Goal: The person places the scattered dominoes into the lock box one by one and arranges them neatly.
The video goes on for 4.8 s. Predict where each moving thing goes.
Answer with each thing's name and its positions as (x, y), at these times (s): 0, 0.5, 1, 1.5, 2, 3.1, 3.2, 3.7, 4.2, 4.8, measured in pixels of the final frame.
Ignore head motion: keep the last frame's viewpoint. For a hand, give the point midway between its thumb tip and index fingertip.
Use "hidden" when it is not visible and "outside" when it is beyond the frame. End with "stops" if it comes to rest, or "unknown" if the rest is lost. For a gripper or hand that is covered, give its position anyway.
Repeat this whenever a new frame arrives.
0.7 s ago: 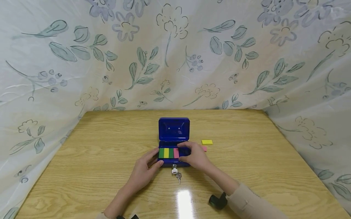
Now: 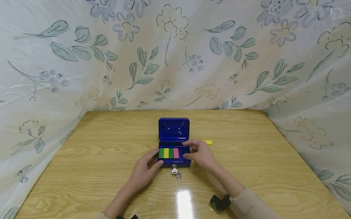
right hand: (184, 150) (195, 143) (209, 137) (212, 139) (211, 140) (208, 144) stops

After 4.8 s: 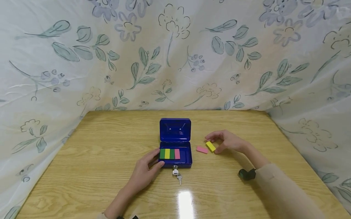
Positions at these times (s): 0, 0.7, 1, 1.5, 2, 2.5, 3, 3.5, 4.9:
yellow domino: (211, 147) (214, 139) (213, 141) (210, 145) (203, 149) (198, 151) (193, 150) (189, 148) (182, 152)
right hand: (211, 146) (214, 139) (214, 141) (211, 145) (203, 149) (199, 152) (194, 151) (190, 149) (183, 152)

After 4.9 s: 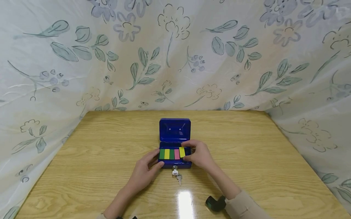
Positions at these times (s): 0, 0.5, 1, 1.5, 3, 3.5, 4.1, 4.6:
right hand: (183, 153) (183, 154) (182, 155) (182, 155) (192, 144) (201, 144) (204, 151) (204, 152)

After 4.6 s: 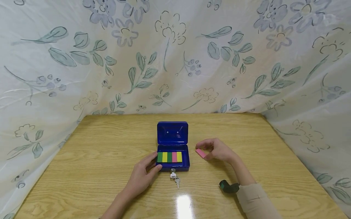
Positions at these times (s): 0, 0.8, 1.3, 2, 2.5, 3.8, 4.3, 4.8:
pink domino: (201, 153) (200, 153) (200, 153) (202, 150) (201, 150) (189, 153) (185, 154) (184, 154)
right hand: (202, 154) (201, 154) (201, 153) (201, 150) (200, 150) (189, 154) (185, 155) (183, 156)

